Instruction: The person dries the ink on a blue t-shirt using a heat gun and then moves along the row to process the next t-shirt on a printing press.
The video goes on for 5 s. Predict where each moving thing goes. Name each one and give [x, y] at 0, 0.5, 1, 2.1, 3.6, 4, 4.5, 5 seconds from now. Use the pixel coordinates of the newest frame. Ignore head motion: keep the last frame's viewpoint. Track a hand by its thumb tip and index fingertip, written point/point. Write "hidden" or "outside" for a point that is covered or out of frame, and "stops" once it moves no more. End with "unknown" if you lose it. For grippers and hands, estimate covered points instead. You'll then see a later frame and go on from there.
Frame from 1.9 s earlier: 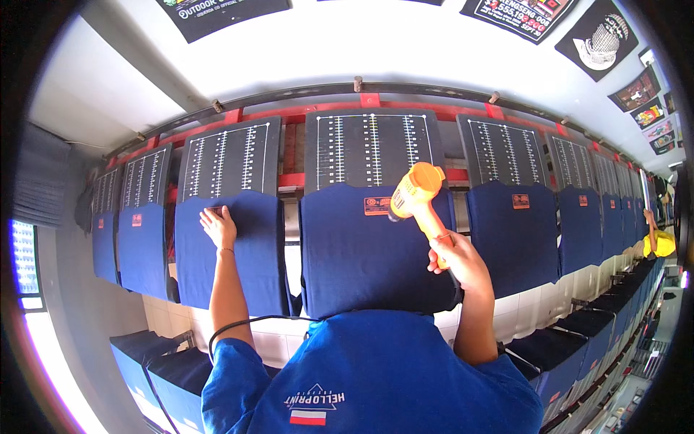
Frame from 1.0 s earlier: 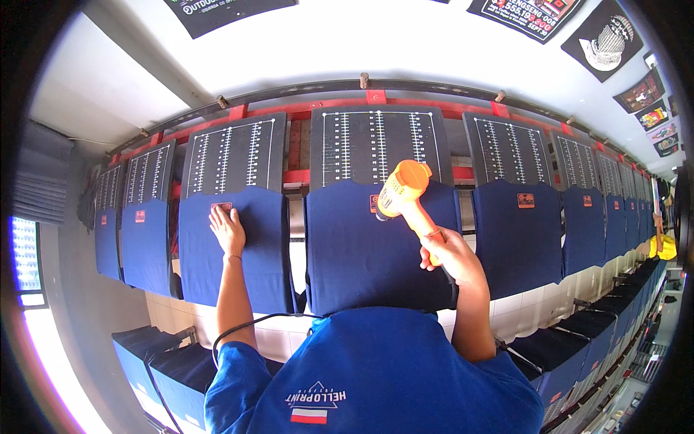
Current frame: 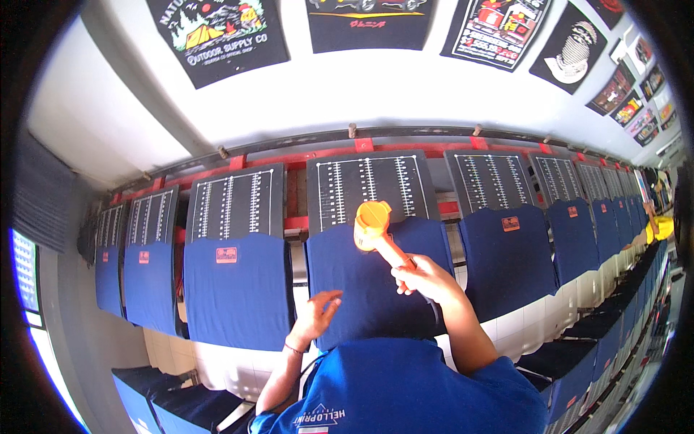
orange heat gun: [375, 231] [415, 226] [542, 231] [541, 203] stops
dark power cord: [309, 367] [455, 318] [561, 295] [512, 304] [534, 287] [534, 288] [535, 290] [531, 294]
left hand: [339, 301]/[340, 294] [412, 328]/[411, 317] [507, 319]/[498, 311] [460, 264]/[448, 261] [408, 276]/[401, 276] [371, 240]/[348, 239] [409, 258]/[391, 249] [377, 368]/[383, 373]
right hand: [393, 272]/[393, 271] [420, 273]/[421, 272] [549, 272]/[544, 268] [551, 230]/[547, 233] [546, 229]/[543, 232] [545, 229]/[541, 232] [547, 231]/[544, 233] [550, 229]/[547, 233]

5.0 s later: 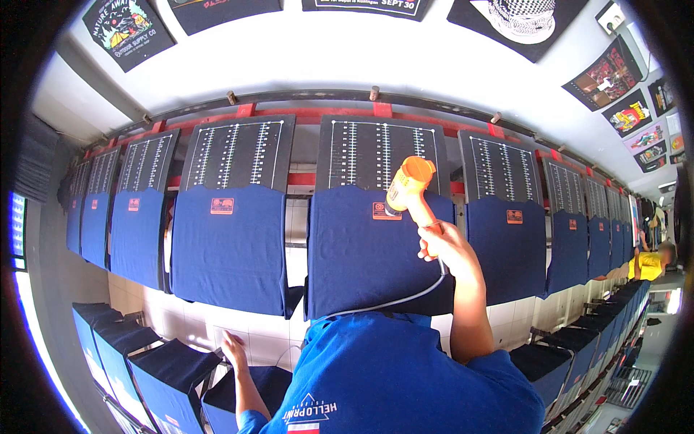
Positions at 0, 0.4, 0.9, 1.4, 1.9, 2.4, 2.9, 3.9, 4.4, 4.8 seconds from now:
orange heat gun: [411, 189] [420, 193] [430, 201] [423, 201] [414, 200] [401, 198] [388, 197] [400, 189] [446, 146] [535, 86]
dark power cord: [363, 309] [367, 309] [369, 311] [368, 313] [363, 313] [350, 307] [333, 307] [320, 304] [320, 292] [313, 291]
left hand: [231, 326]/[241, 333] [265, 354]/[286, 355] [257, 378]/[275, 374] [259, 370]/[277, 365] [257, 362]/[271, 352] [273, 319]/[287, 314] [235, 318]/[237, 316] [233, 351]/[237, 352] [221, 331]/[227, 332] [207, 310]/[212, 312]
right hand: [422, 231]/[424, 235] [428, 235]/[429, 240] [433, 245]/[435, 248] [431, 244]/[433, 248] [423, 243]/[425, 247] [412, 243]/[414, 245] [408, 241]/[410, 245] [431, 213]/[423, 210] [480, 173]/[466, 169] [562, 147]/[546, 140]

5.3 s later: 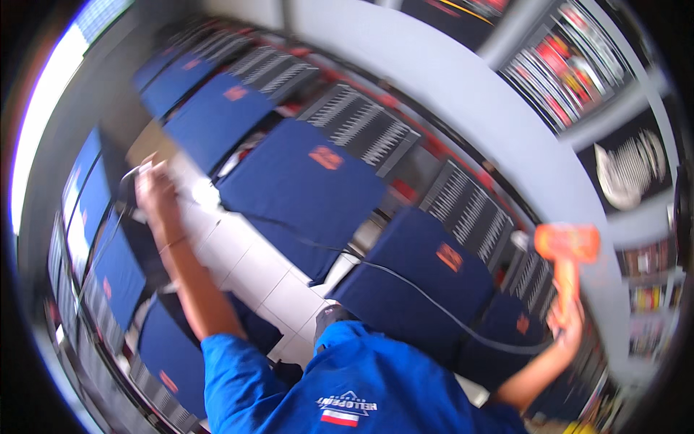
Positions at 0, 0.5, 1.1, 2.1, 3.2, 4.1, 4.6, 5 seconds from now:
orange heat gun: [566, 252] [487, 252] [480, 246] [553, 338] [553, 327] [555, 329] stops
dark power cord: [352, 257] [350, 284] [348, 313] [437, 417] [378, 373] stops
right hand: [572, 301]/[558, 286] [484, 290]/[479, 291] [477, 285]/[473, 287] [546, 359]/[540, 360] [546, 350]/[540, 351] [547, 353]/[542, 354] stops

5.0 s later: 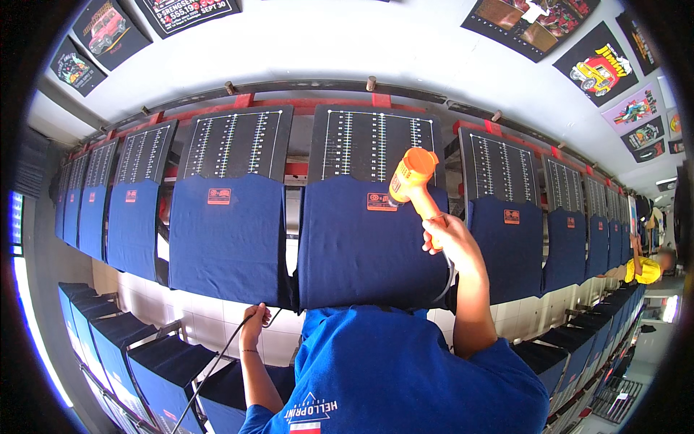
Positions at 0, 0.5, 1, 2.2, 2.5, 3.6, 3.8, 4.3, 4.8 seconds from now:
orange heat gun: [414, 180] [420, 188] [406, 188] [388, 185] [382, 185] [385, 173] [390, 174] [427, 183] [538, 227]
dark power cord: [233, 337] [233, 338] [234, 337] [234, 339] [234, 339] [233, 340] [232, 340] [221, 334] [280, 351]
left hand: [262, 303]/[268, 314] [262, 304]/[268, 312] [262, 304]/[268, 313] [263, 304]/[269, 313] [263, 303]/[269, 313] [263, 304]/[269, 312] [262, 304]/[269, 313] [257, 303]/[263, 310] [303, 317]/[315, 326]
right hand: [425, 222]/[426, 226] [430, 233]/[431, 236] [422, 231]/[422, 235] [405, 228]/[406, 231] [400, 230]/[401, 232] [398, 215]/[399, 219] [402, 216]/[404, 221] [436, 229]/[434, 231] [541, 261]/[535, 263]

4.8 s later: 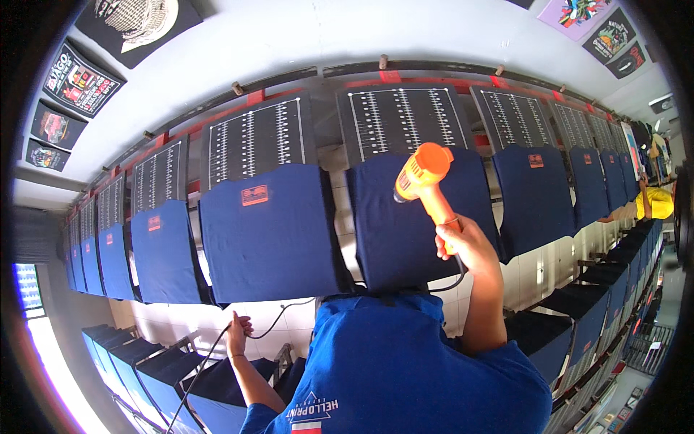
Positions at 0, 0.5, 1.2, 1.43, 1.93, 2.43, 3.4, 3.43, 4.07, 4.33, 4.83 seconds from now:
orange heat gun: [425, 178] [452, 139] [439, 142] [435, 142] [435, 141] [445, 143] [463, 149] [464, 150] [457, 152] [449, 154] [441, 153]
dark power cord: [217, 342] [300, 350] [278, 335] [274, 331] [278, 326] stops
left hand: [231, 310]/[249, 318] [326, 300]/[335, 312] [283, 295]/[304, 299] [276, 296]/[298, 297] [277, 295]/[284, 291] stops
right hand: [437, 225]/[437, 228] [473, 172]/[471, 181] [457, 179]/[457, 185] [455, 178]/[454, 185] [455, 179]/[454, 185] [464, 180]/[462, 186] [481, 188]/[478, 192] [481, 189]/[477, 193] [475, 194]/[474, 197] [471, 192]/[470, 195] [463, 193]/[461, 196]

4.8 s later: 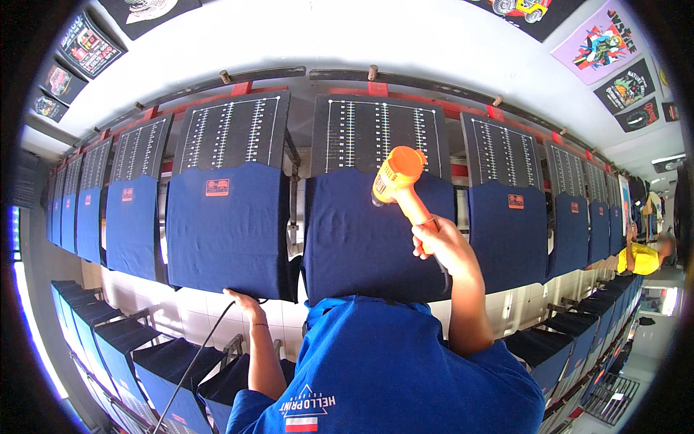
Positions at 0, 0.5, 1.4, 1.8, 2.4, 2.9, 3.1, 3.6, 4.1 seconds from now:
orange heat gun: [399, 180] [392, 179] [469, 194] [524, 217] [558, 189] [551, 188] [549, 187] stops
dark power cord: [222, 317] [223, 317] [218, 313] [252, 351] [403, 348] [377, 344] [366, 339] [365, 334] [368, 333]
left hand: [223, 289]/[233, 286] [225, 289]/[231, 287] [225, 285]/[220, 284] [262, 320]/[277, 318] [418, 307]/[427, 313] [371, 312]/[385, 308] [367, 307]/[364, 298] [374, 298]/[364, 296] [377, 296]/[367, 297]
right hand: [414, 228]/[414, 230] [407, 227]/[407, 228] [471, 234]/[462, 237] [541, 258]/[524, 251] [564, 213]/[555, 216] [556, 215]/[550, 219] [554, 214]/[548, 218] stops

